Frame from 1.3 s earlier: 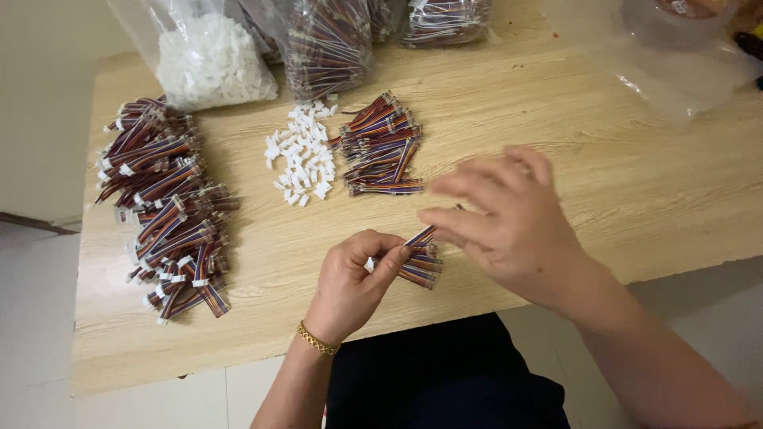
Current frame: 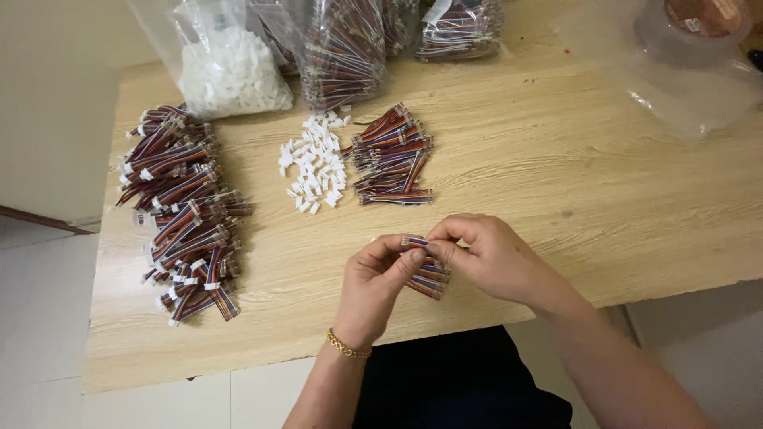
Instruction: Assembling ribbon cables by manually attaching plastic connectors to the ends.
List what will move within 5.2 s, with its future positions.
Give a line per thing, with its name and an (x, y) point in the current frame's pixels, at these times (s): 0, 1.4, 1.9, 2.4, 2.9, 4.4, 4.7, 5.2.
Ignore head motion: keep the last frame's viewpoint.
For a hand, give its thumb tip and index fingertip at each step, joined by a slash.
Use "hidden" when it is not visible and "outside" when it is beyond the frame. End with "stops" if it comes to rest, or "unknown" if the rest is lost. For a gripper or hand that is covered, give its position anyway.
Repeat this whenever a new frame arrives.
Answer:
multicolored ribbon cable: (429, 243) (427, 249) (417, 249) (400, 244) (401, 236) (437, 280) stops
white plastic connector: hidden hidden hidden (313, 206) hidden (406, 276) stops
left hand: (423, 255)/(422, 244) (397, 239)/(419, 240) (401, 244)/(407, 249) (318, 215)/(310, 208) (315, 213)/(309, 207) (399, 276)/(408, 253) stops
right hand: (430, 245)/(434, 257) (429, 251)/(436, 259) (421, 253)/(418, 260) (404, 247)/(405, 257) (401, 237)/(403, 245) (424, 286)/(435, 293) stops

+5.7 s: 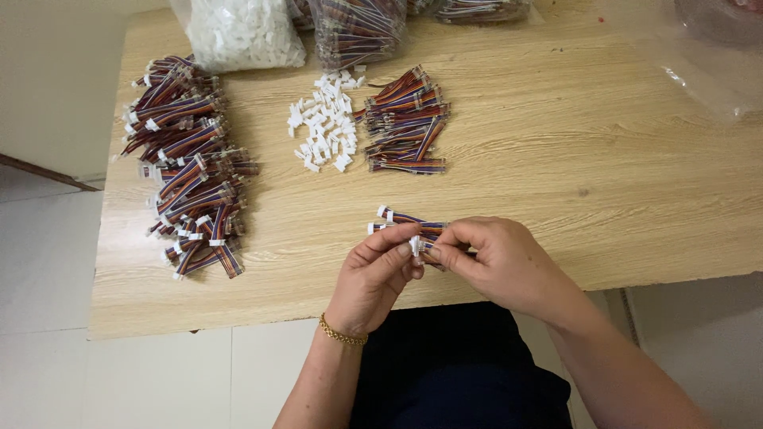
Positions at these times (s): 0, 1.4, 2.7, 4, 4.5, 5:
multicolored ribbon cable: (446, 249) (450, 249) (448, 250) (471, 246) (441, 206) (399, 176)
white plastic connector: (415, 245) (417, 245) (417, 246) (440, 239) (415, 202) (383, 177)
left hand: (408, 248)/(418, 227) (412, 247)/(421, 227) (413, 249)/(419, 229) (438, 246)/(447, 228) (415, 206)/(422, 194) (383, 180)/(391, 173)
right hand: (433, 251)/(441, 261) (439, 254)/(450, 259) (439, 249)/(450, 260) (471, 250)/(487, 262) (448, 201)/(460, 209) (398, 169)/(414, 180)

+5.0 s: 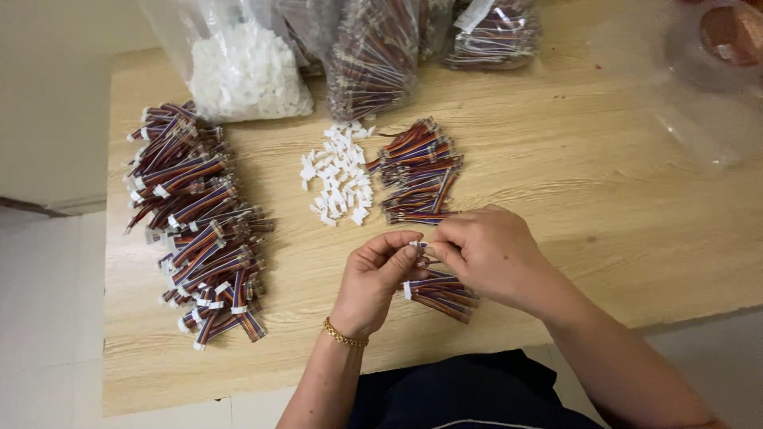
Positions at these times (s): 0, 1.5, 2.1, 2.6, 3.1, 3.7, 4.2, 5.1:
multicolored ribbon cable: (432, 247) (454, 258) (451, 262) (447, 264) (442, 266) (451, 236) (448, 241) (456, 242)
white plastic connector: (414, 244) (435, 253) (434, 257) (430, 260) (427, 264) (405, 229) (403, 237) (410, 231)
left hand: (415, 248)/(419, 238) (437, 259)/(438, 248) (437, 265)/(437, 254) (434, 268)/(436, 256) (433, 270)/(433, 261) (413, 248)/(416, 242) (418, 245)/(419, 248) (415, 253)/(423, 245)
right hand: (434, 245)/(449, 253) (460, 258)/(475, 268) (455, 264)/(467, 269) (451, 264)/(465, 274) (448, 267)/(458, 270) (473, 253)/(478, 261) (469, 252)/(470, 258) (477, 256)/(480, 265)

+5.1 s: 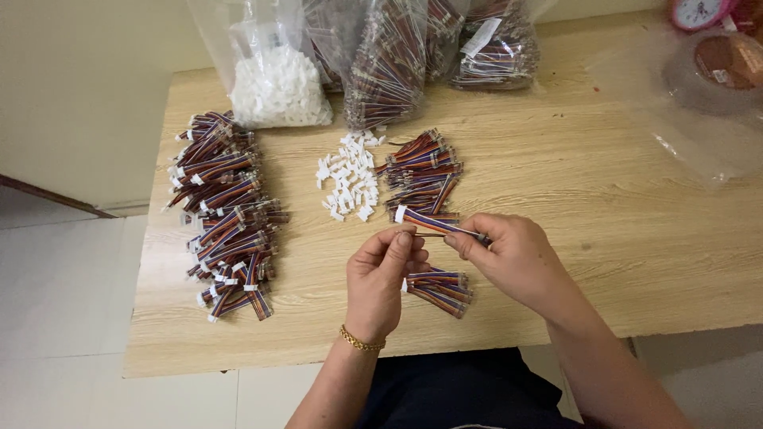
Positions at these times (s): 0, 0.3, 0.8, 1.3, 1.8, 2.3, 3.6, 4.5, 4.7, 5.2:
multicolored ribbon cable: (441, 226) (441, 231) (445, 234) (444, 231) (448, 242) (447, 251) (435, 251) stops
white plastic connector: (401, 214) (401, 218) (405, 221) (411, 225) (421, 231) (424, 247) (414, 248) (416, 247) stops
left hand: (404, 235)/(413, 230) (404, 235)/(408, 231) (402, 235)/(412, 233) (409, 238)/(416, 234) (418, 245)/(422, 241) (418, 243)/(421, 234) (405, 248)/(413, 241) (407, 245)/(415, 240) (407, 245)/(414, 239) (414, 246)/(420, 240)
right hand: (458, 238)/(462, 247) (455, 242)/(458, 250) (461, 247)/(464, 253) (442, 234)/(437, 232) (436, 245)/(443, 252) (440, 253)/(448, 260) (438, 257)/(447, 264) (437, 254)/(448, 262) (439, 255)/(449, 262) (444, 255)/(454, 263)

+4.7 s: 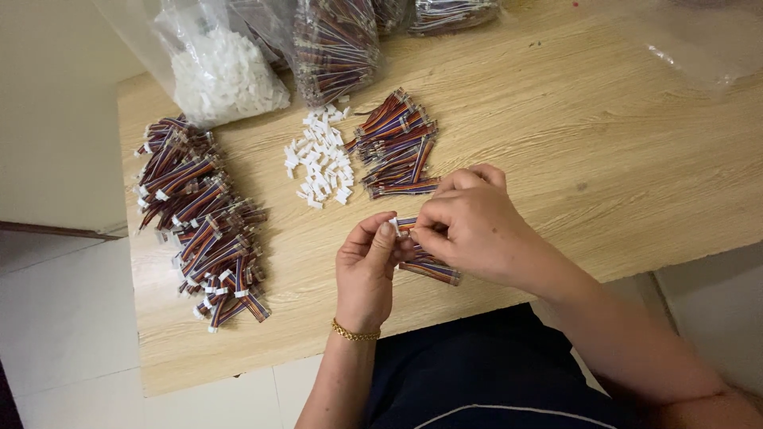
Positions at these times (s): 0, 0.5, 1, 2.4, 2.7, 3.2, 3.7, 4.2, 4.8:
multicolored ribbon cable: (415, 223) (420, 222) (448, 215) (419, 214) (415, 218) (414, 218) (408, 217) (412, 217) (412, 229)
white plastic connector: (393, 225) (400, 224) (428, 217) (404, 214) (399, 217) (400, 217) (394, 220) (399, 216) (401, 227)
left hand: (386, 225)/(393, 216) (393, 225)/(400, 216) (418, 216)/(425, 207) (401, 219)/(405, 208) (395, 220)/(399, 209) (396, 222)/(400, 209) (393, 225)/(394, 214) (398, 222)/(399, 210) (399, 233)/(401, 223)
right hand: (417, 231)/(429, 236) (424, 229)/(436, 235) (454, 222)/(469, 230) (425, 217)/(437, 223) (418, 225)/(428, 229) (417, 220)/(430, 227) (412, 223)/(415, 224) (414, 222)/(422, 227) (415, 239)/(419, 240)

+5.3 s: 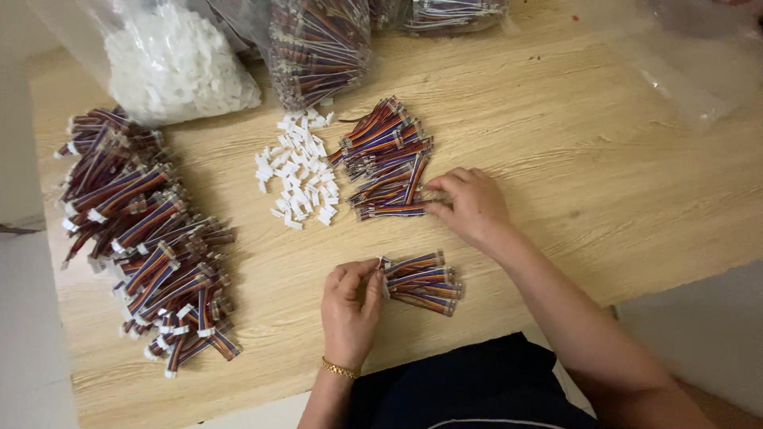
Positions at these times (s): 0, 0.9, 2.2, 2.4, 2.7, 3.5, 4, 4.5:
multicolored ribbon cable: (393, 211) (422, 227) (449, 254) (444, 260) (418, 284) (405, 271) (406, 242) (420, 257)
white plastic connector: hidden hidden hidden hidden hidden hidden (322, 213) (363, 248)
left hand: (376, 274)/(377, 263) (423, 242)/(417, 227) (418, 282)/(425, 280) (410, 280)/(415, 279) (416, 293)/(418, 293) (368, 262)/(355, 245) (332, 221)/(313, 217) (360, 255)/(364, 233)
right hand: (425, 208)/(427, 191) (443, 204)/(438, 190) (484, 238)/(483, 220) (487, 240)/(473, 221) (424, 279)/(428, 270) (401, 270)/(409, 278) (396, 247)/(397, 250) (406, 263)/(407, 268)

